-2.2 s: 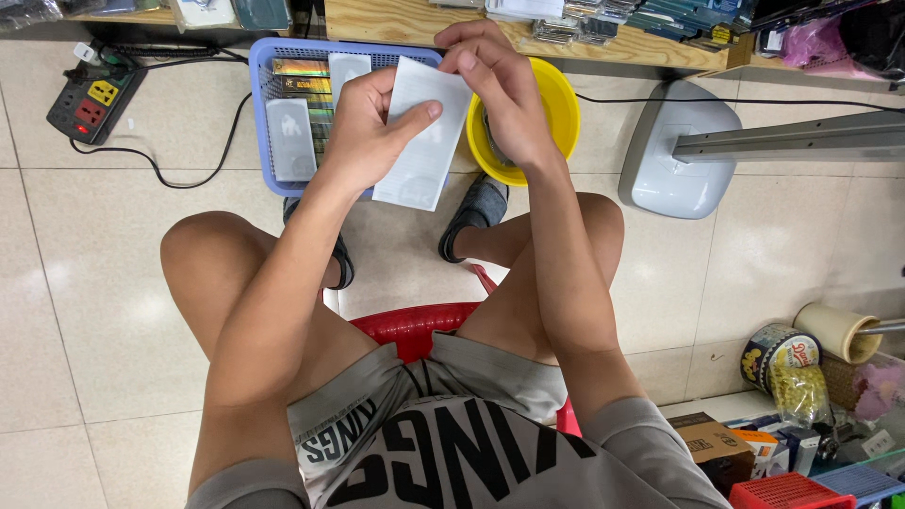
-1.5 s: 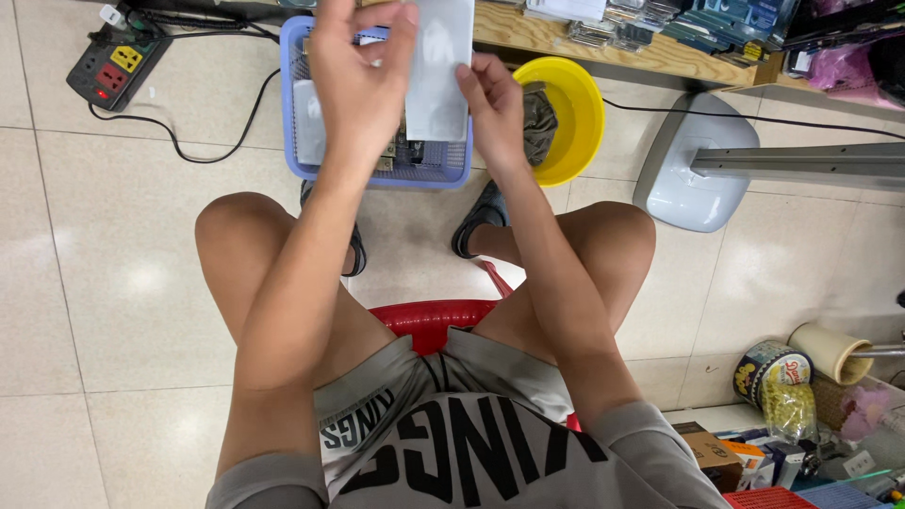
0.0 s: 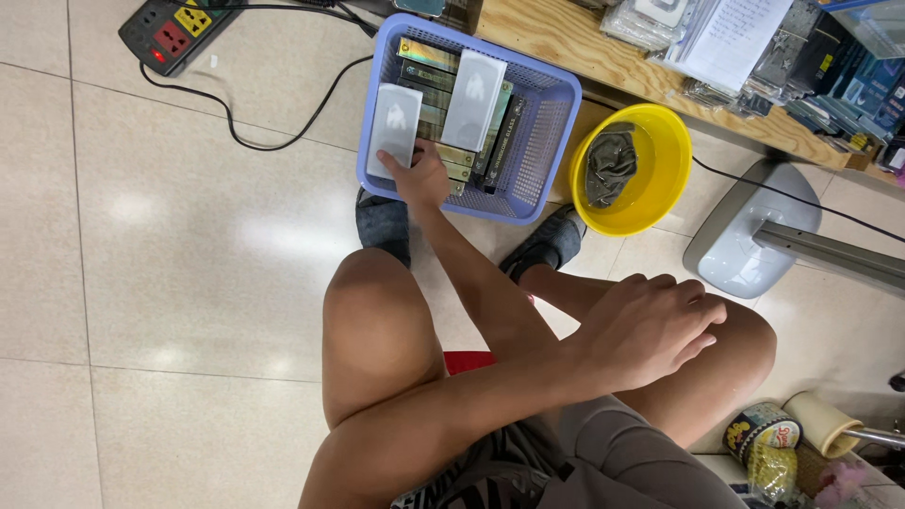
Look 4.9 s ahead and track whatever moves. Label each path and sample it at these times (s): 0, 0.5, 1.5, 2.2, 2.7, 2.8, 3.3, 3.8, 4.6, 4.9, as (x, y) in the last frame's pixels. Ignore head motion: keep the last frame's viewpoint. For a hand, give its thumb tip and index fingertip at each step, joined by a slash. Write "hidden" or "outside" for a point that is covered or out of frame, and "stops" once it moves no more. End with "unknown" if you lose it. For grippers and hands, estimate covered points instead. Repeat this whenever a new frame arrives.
white paper sleeve: (394, 129) (406, 133) (672, 230) (673, 220) (674, 207) (680, 215) (673, 277) (638, 300) (626, 294) (652, 231)
black glass screen protector: hidden hidden hidden (699, 91) (702, 81) (709, 108) (734, 204) (711, 236) (721, 239) (721, 214)
left hand: (702, 336)/(705, 318) (728, 339)/(713, 320) (616, 158)/(734, 214) (636, 155)/(741, 172) (711, 197)/(734, 141) (712, 193)/(729, 137) (691, 279)/(680, 283) (655, 306)/(632, 324) (641, 316)/(628, 307) (665, 286)/(728, 176)
right hand: (380, 155)/(416, 145) (406, 155)/(424, 154) (624, 253)/(598, 256) (599, 268)/(575, 276) (615, 274)/(595, 282) (588, 291)/(571, 296) (789, 249)/(766, 204) (697, 244)/(701, 244) (695, 247)/(708, 259) (704, 213)/(704, 233)

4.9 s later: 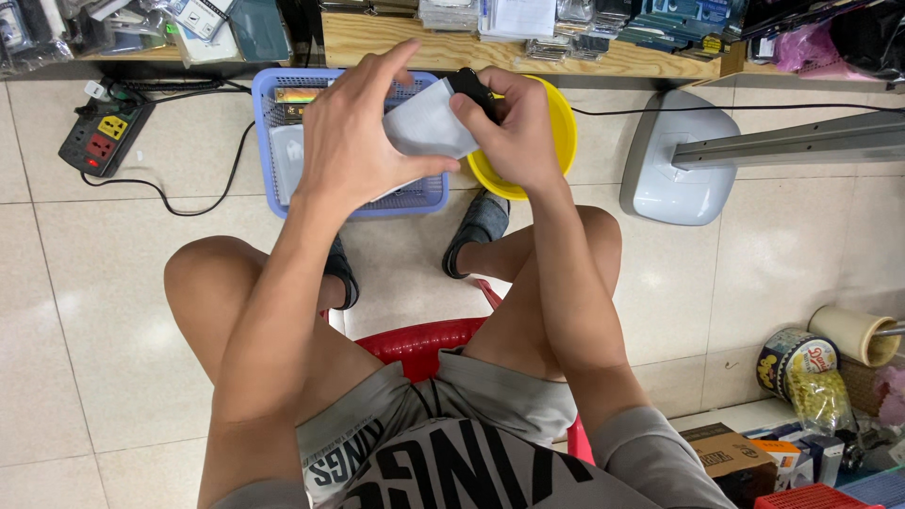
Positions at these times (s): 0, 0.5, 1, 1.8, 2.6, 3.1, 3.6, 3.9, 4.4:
white paper sleeve: (420, 124) (416, 128) (415, 124) (408, 157) (455, 164) (366, 168) (351, 176) stops
black glass screen protector: (471, 93) (464, 92) (464, 86) (471, 94) (547, 50) (522, 67) (508, 67) (504, 67) (443, 79)
left hand: (455, 169)/(417, 48) (435, 158)/(427, 78) (460, 144)/(424, 87) (436, 117)/(425, 138) (454, 137)/(456, 152) (341, 138)/(339, 166) (344, 205)/(310, 194) (327, 134)/(312, 136) (389, 79)/(420, 40)
right hand: (458, 98)/(469, 115) (450, 95)/(460, 113) (453, 89)/(457, 104) (517, 48)/(507, 72) (608, 46)/(569, 5) (574, 47)/(517, 21) (565, 45)/(515, 32) (556, 47)/(504, 18) (492, 65)/(453, 51)

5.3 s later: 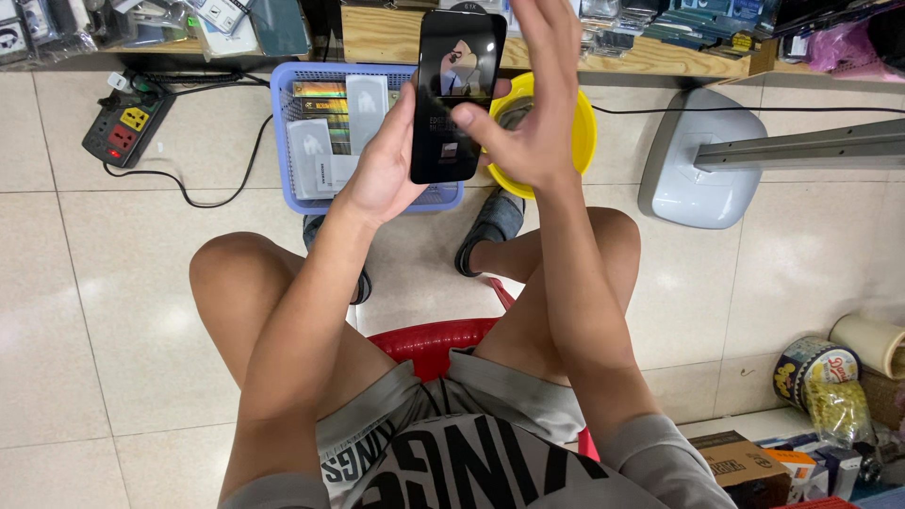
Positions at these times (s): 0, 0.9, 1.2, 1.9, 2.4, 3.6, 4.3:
black glass screen protector: (455, 98) (484, 133) (480, 132) (485, 146) (469, 117) (478, 125) (455, 109)
left hand: (408, 84)/(475, 65) (443, 102)/(498, 99) (441, 99)/(496, 94) (453, 114)/(508, 106) (432, 96)/(497, 89) (444, 105)/(494, 87) (414, 89)/(476, 74)
right hand: (461, 109)/outside (489, 62)/(516, 31) (482, 84)/(512, 32) (542, 48)/(543, 27) (581, 41)/(543, 37) (560, 47)/(536, 20) (505, 78)/(497, 31)

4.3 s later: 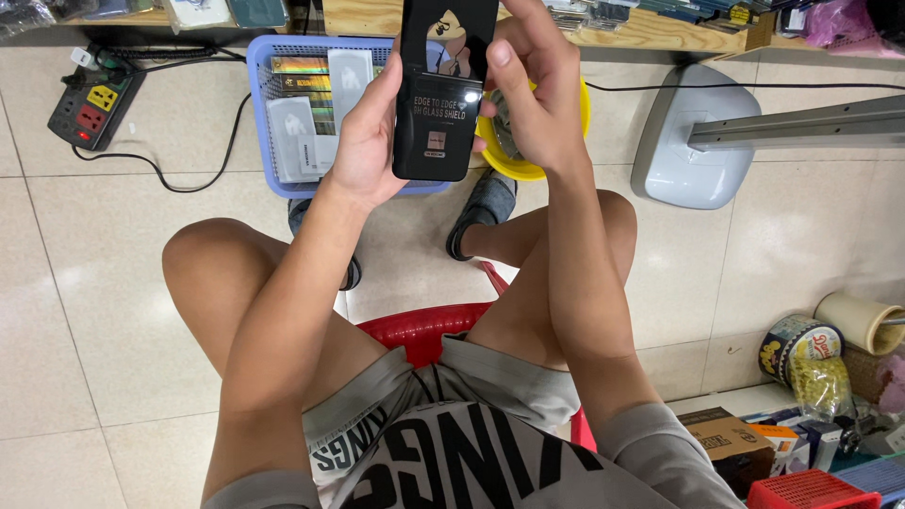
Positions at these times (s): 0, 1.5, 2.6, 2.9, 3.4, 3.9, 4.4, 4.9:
black glass screen protector: (443, 82) (445, 91) (455, 94) (461, 99) (466, 105) (466, 107) (456, 74) (492, 72)
left hand: (398, 60)/(465, 44) (395, 66)/(483, 63) (410, 75)/(474, 68) (422, 86)/(465, 50) (429, 92)/(467, 53) (433, 94)/(476, 58) (432, 73)/(451, 24) (497, 166)/(466, 35)
right hand: (497, 48)/outside (531, 72)/outside (502, 61)/(499, 18) (504, 47)/(507, 29) (500, 49)/(514, 37) (528, 20)/(516, 46) (519, 31)/(506, 5) (509, 24)/outside

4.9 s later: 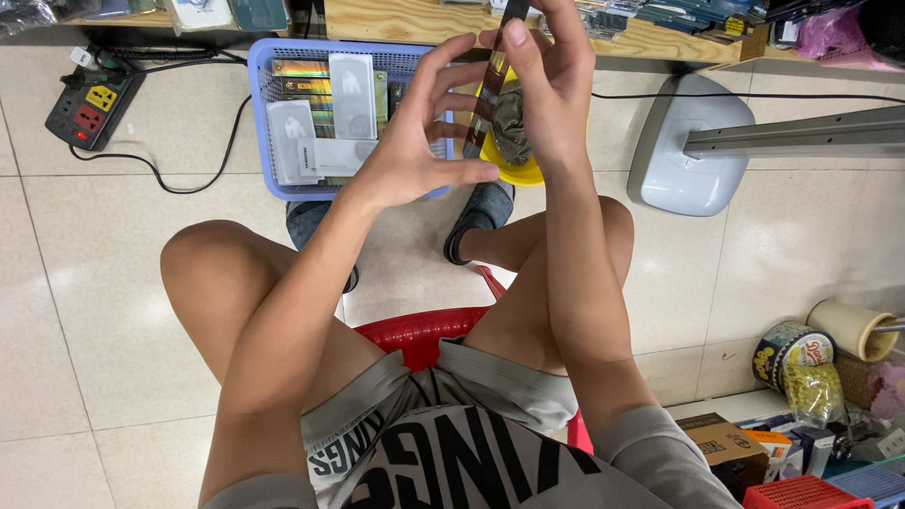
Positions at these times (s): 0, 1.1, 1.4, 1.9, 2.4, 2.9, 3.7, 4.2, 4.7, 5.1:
black glass screen protector: (493, 78) (495, 86) (498, 103) (494, 103) (471, 139) (449, 116) (443, 122) (446, 113) (378, 54) (459, 49)
left hand: (497, 170)/(468, 42) (489, 192)/(481, 65) (493, 199)/(492, 83) (455, 184)/(491, 81) (440, 135)/(499, 108) (484, 135)/(449, 56) (464, 131)/(440, 75) (487, 138)/(444, 62) (407, 96)/(358, 15) (401, 125)/(430, 31)
right hand: (511, 31)/outside (507, 48)/outside (533, 20)/(515, 18) (530, 5)/(505, 27) (494, 14)/(468, 59) (473, 125)/(441, 36) (440, 127)/(436, 100) (480, 59)/(460, 69) (474, 66)/outside (510, 52)/outside

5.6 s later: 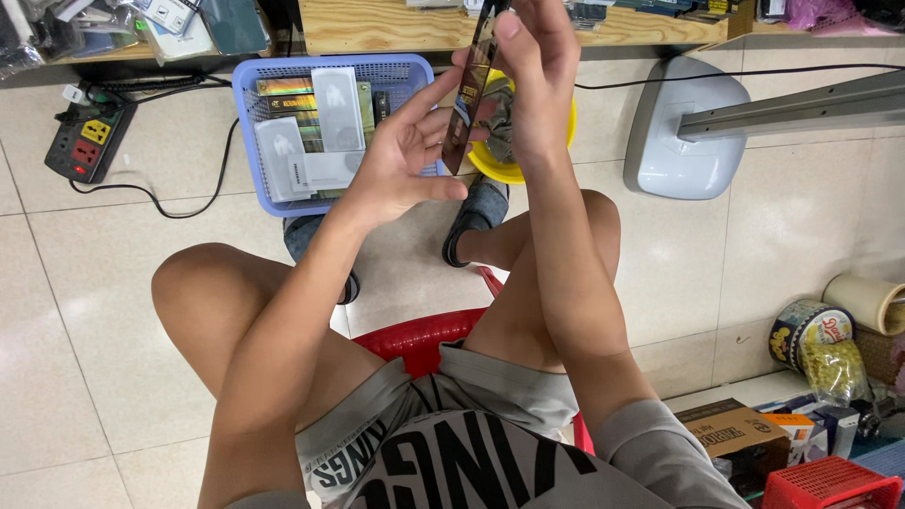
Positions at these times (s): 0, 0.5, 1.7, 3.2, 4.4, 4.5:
black glass screen protector: (472, 85) (458, 88) (447, 87) (451, 90) (440, 83) (442, 84)
left hand: (463, 196)/(458, 70) (468, 188)/(449, 66) (462, 168)/(438, 69) (466, 178)/(441, 79) (457, 178)/(417, 53) (457, 180)/(416, 53)
right hand: (502, 19)/outside (479, 40)/(489, 16) (424, 99)/(457, 17) (480, 37)/(468, 10) (419, 112)/outside (422, 102)/outside

